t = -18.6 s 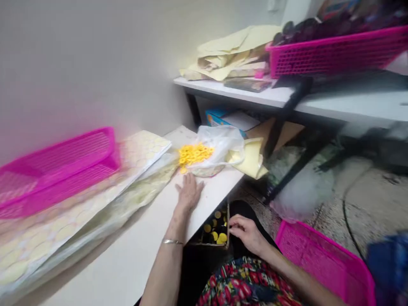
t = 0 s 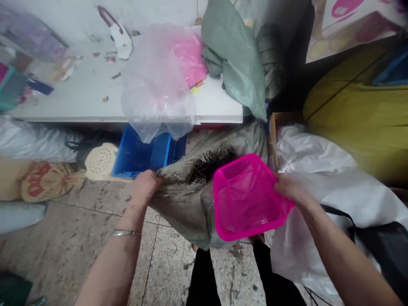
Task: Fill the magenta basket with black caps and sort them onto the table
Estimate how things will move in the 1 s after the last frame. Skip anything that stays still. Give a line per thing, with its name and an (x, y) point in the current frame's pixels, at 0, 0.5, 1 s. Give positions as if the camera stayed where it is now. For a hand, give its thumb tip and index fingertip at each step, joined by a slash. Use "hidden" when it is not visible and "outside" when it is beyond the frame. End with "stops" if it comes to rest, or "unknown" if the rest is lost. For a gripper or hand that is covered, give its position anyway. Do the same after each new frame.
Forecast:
magenta plastic basket: hidden (203, 180) (227, 166)
left hand: (158, 183)/(157, 183) (158, 178)/(155, 178) (162, 173)/(157, 171)

